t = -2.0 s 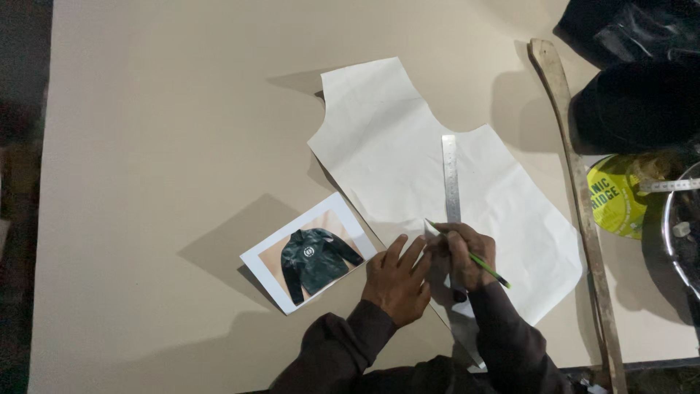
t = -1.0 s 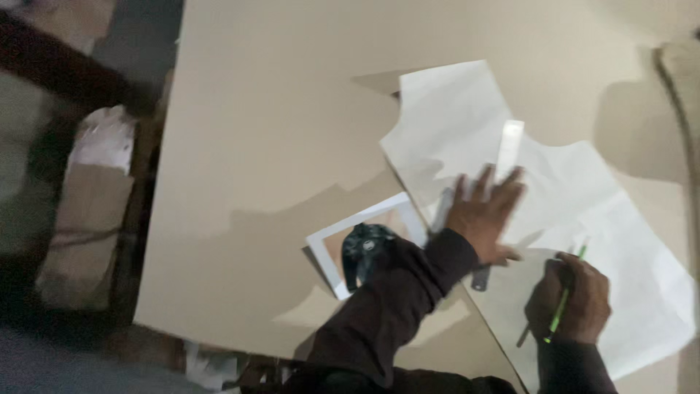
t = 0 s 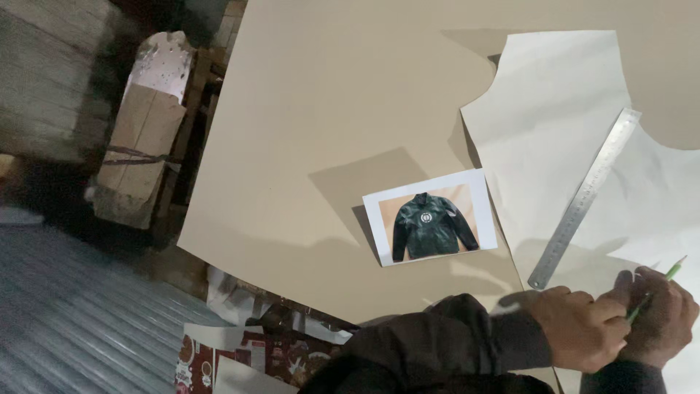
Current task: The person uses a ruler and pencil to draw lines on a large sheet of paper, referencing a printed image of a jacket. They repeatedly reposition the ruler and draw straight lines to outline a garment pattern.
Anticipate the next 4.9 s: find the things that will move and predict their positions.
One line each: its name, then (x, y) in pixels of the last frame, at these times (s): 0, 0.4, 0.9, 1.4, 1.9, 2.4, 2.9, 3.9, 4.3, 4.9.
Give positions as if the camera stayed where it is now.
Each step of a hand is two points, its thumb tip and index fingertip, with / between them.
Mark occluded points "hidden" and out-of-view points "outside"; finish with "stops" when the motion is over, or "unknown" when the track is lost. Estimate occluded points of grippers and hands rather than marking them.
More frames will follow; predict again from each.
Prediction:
steel ruler: (585, 197) (573, 206) (566, 192) (567, 191) (569, 190) (570, 189) (570, 189) (577, 187) (573, 187) (571, 187)
green pencil: (652, 293) (641, 314) (656, 306) (658, 305) (658, 303) (657, 302) (673, 307) outside (665, 219) (616, 274)
left hand: (619, 346)/(608, 330) (566, 232)/(606, 173) (556, 227)/(609, 158) (557, 227)/(614, 157) (556, 226)/(616, 159) (556, 224)/(616, 157) (561, 224)/(620, 154) (565, 222)/(627, 150) (561, 222)/(620, 151) (557, 220)/(620, 151)
right hand: (632, 288)/(640, 287) (635, 287)/(648, 281) (654, 287)/(665, 275) (655, 290)/(667, 275) (654, 288)/(666, 273) (654, 289)/(666, 273) (674, 276)/(696, 253) (688, 138)/(695, 129) (641, 194)/(645, 185) (596, 249)/(599, 240)

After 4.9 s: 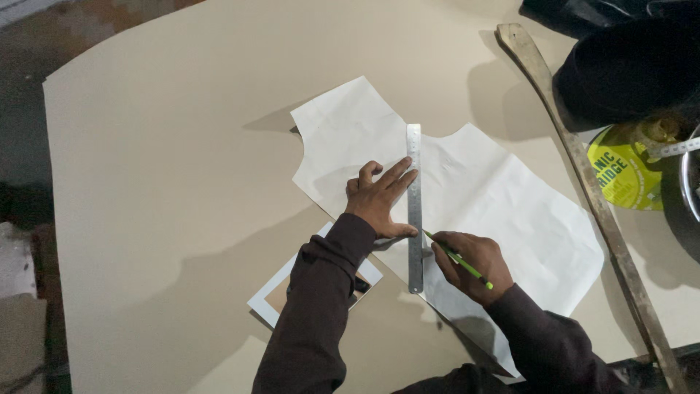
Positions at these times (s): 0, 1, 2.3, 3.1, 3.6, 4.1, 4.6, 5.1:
steel ruler: (415, 208) (419, 189) (437, 370) outside outside (691, 249) outside outside
green pencil: (458, 259) (511, 256) (583, 340) (675, 322) (681, 316) (675, 291) (626, 317) (624, 311)
white paper pattern piece: (447, 208) (463, 200) (472, 224) (472, 224) (470, 218) (474, 211) (490, 203) (461, 213)
left hand: (411, 239)/(413, 172) (403, 233)/(392, 213) (409, 392)/(407, 379) (461, 363)/(456, 356) (467, 289)/(434, 238) (456, 284)/(430, 243) (432, 362)/(427, 355) (439, 381)/(435, 377)
right hand: (435, 248)/(435, 240) (486, 258)/(488, 228) (553, 338)/(540, 318) (643, 307)/(635, 286) (655, 299)/(655, 280) (628, 287)/(653, 260) (604, 310)/(604, 289) (599, 312)/(596, 289)

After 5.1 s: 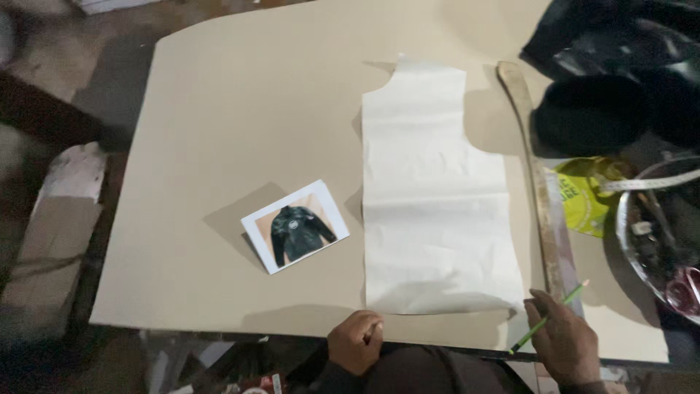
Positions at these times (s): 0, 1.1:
white paper pattern piece: (435, 197) (405, 240)
left hand: (378, 322)/(377, 319) (387, 292)/(369, 276)
right hand: (528, 312)/(535, 295) (458, 281)/(469, 260)

